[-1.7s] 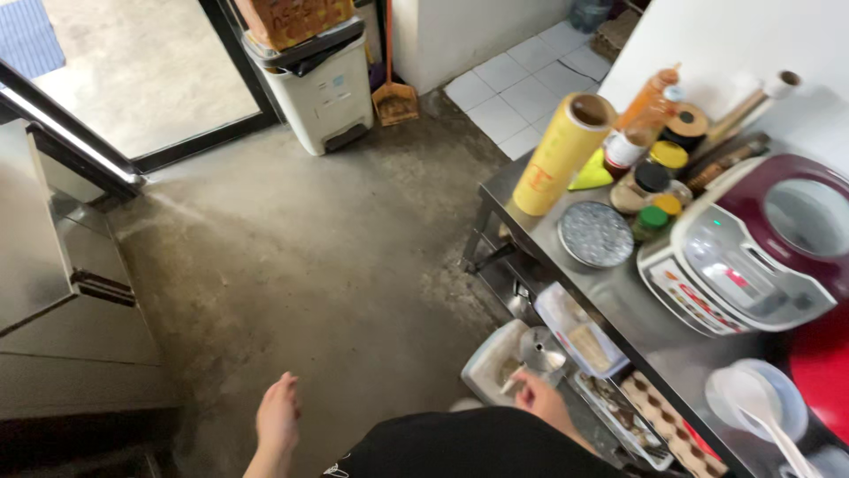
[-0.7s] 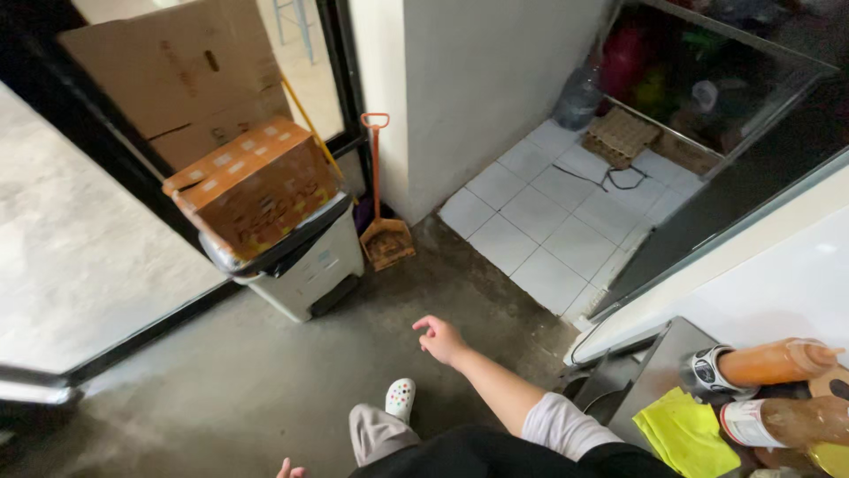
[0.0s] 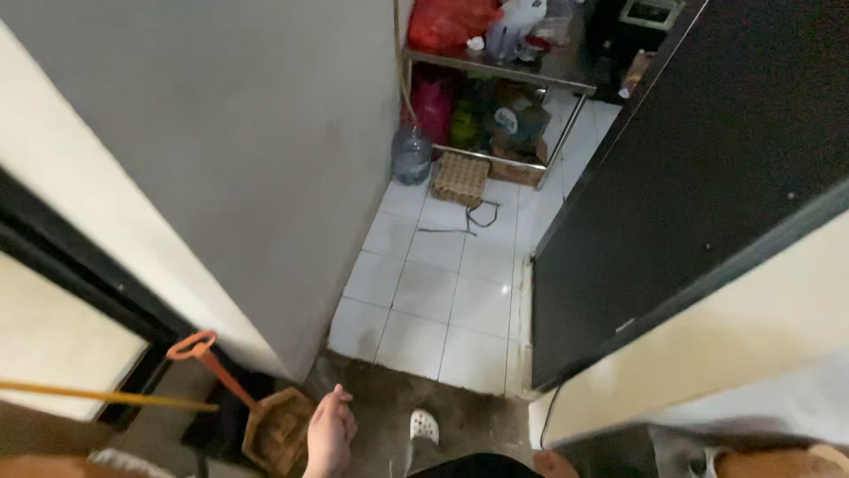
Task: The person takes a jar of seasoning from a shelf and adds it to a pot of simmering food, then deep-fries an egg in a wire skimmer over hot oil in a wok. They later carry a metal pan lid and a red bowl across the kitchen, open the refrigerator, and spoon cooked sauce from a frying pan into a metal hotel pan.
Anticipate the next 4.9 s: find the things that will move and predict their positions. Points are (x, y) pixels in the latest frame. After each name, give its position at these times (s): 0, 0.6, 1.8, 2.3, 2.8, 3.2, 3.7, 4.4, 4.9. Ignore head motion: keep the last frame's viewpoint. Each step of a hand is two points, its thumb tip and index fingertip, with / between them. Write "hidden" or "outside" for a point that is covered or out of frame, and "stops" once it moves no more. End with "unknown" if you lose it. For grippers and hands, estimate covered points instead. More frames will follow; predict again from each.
left hand: (333, 391)/(344, 400) (355, 243)/(360, 253) (470, 110)/(470, 119) (522, 87)/(520, 95) (571, 84)/(568, 90) (619, 85)/(618, 90) (632, 82)/(628, 88) (645, 57)/(643, 65) (661, 49)/(656, 55)
right hand: (527, 430)/(523, 428) (490, 271)/(487, 277) (595, 106)/(602, 103) (633, 71)/(648, 62) (679, 78)/(691, 78) (696, 91)/(701, 92) (681, 85)/(680, 82) (713, 107)/(713, 113) (705, 56)/(702, 60)

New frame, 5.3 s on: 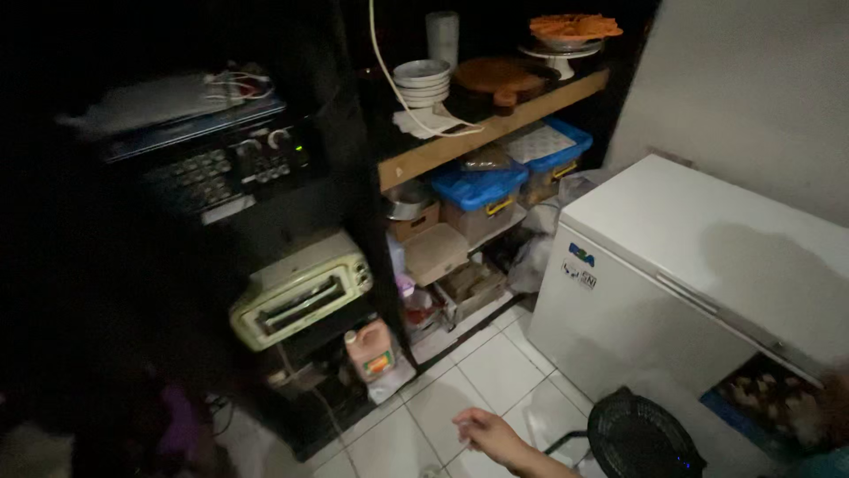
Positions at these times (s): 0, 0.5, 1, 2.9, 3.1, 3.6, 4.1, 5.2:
red bowl: hidden (365, 75) (365, 75) (318, 225) (279, 390) outside outside hidden
right hand: (454, 419)/(442, 414) (517, 305)/(513, 308) (499, 175)/(500, 173) (322, 241)/(326, 228) (314, 369)/(310, 359) outside outside unknown

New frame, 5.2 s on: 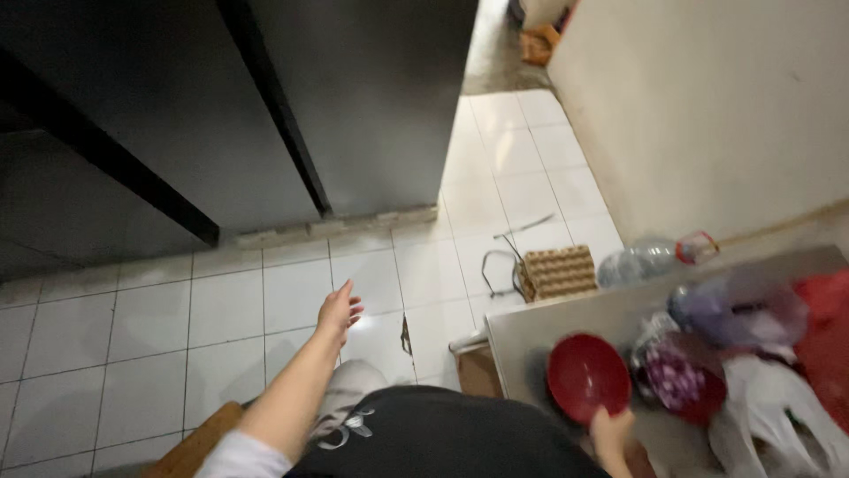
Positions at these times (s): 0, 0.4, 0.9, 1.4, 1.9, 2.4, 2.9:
red bowl: (588, 378) (587, 353) stops
dark refrigerator door: (365, 106) (353, 46) (367, 47) (380, 48) (446, 102) (548, 62) outside
left hand: (350, 273)/(357, 284) (260, 25)/(221, 42) unknown
right hand: (598, 392)/(607, 387) (630, 365)/(667, 379) (504, 314)/(518, 306) (572, 303)/(582, 298) (494, 228)/(504, 202) (582, 183)/(592, 179) (548, 73)/(555, 70)

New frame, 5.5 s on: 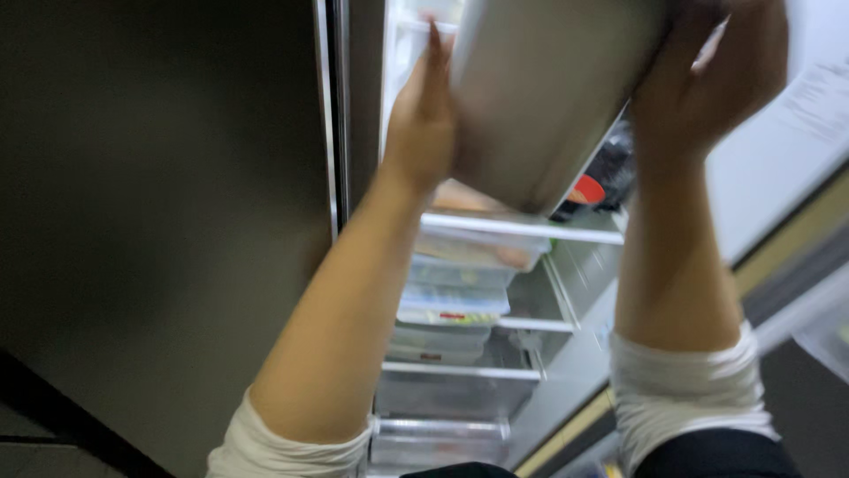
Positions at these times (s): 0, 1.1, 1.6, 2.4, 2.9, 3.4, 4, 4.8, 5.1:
red bowl: outside outside outside outside outside outside outside (749, 343) (699, 293)
dark refrigerator door: (796, 345) (796, 345) outside (481, 369) (481, 369) (481, 369) (481, 369) hidden hidden
square steel hotel pan: (550, 100) outside outside outside outside outside outside (654, 326) (614, 291)
square steel pan lid: hidden outside outside outside outside outside outside (651, 321) (612, 287)
left hand: (443, 39)/(481, 28) outside outside outside outside outside outside (642, 318)/(639, 316) (604, 285)/(602, 284)

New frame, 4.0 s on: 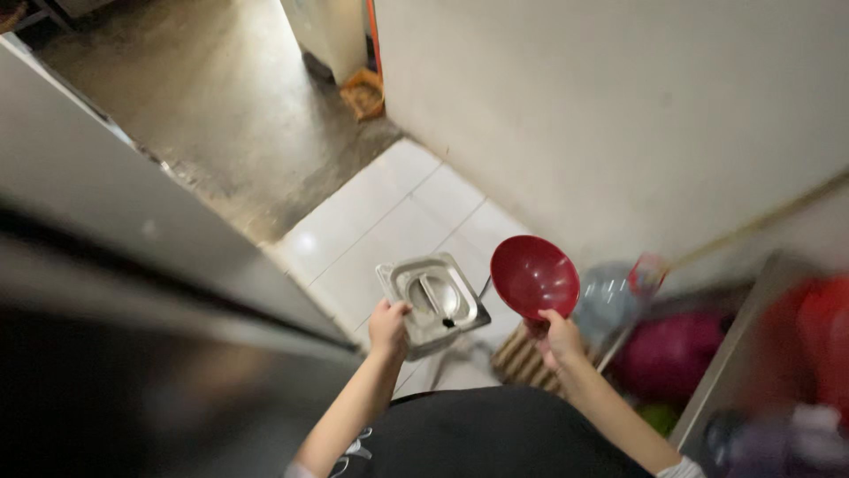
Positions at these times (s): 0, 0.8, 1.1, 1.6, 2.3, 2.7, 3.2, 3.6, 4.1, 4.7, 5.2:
red bowl: (535, 278) (415, 77) (360, 45) outside outside outside outside outside stops
square steel hotel pan: (435, 311) (334, 125) (282, 110) (197, 5) outside outside outside outside outside outside outside
square steel pan lid: (431, 299) (328, 121) (277, 106) (192, 3) outside outside outside outside outside outside outside
left hand: (406, 302)/(403, 304) (316, 125)/(314, 125) (266, 110)/(266, 111) (180, 12)/(180, 12) outside outside outside outside outside outside outside
right hand: (540, 306)/(534, 305) (433, 94)/(433, 92) (380, 58)/(379, 63) outside outside outside outside outside outside outside outside

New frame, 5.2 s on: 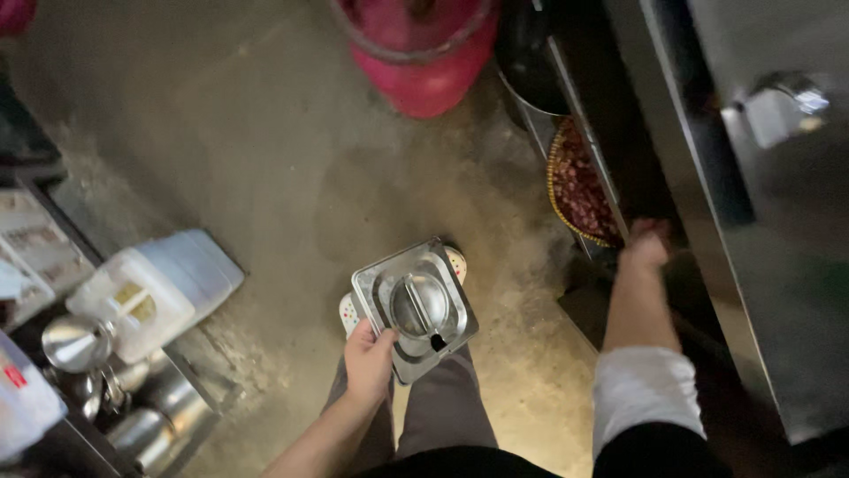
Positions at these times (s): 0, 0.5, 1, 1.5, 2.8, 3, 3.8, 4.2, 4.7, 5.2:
square steel hotel pan: (415, 312) (415, 329) (301, 369) outside outside outside hidden hidden outside outside
square steel pan lid: (415, 307) (412, 318) (307, 340) (36, 382) outside outside outside outside outside hidden
beige frying pan with black handle: hidden (658, 268) (598, 323) (290, 336) outside outside hidden hidden hidden hidden
left hand: (393, 333)/(394, 314) (378, 340)/(385, 322) (263, 361)/(269, 339) (14, 403)/outside outside outside unknown
right hand: (654, 206)/(648, 205) (616, 257)/(612, 262) (505, 389)/(510, 392) (385, 422)/(397, 420) outside outside outside outside outside unknown

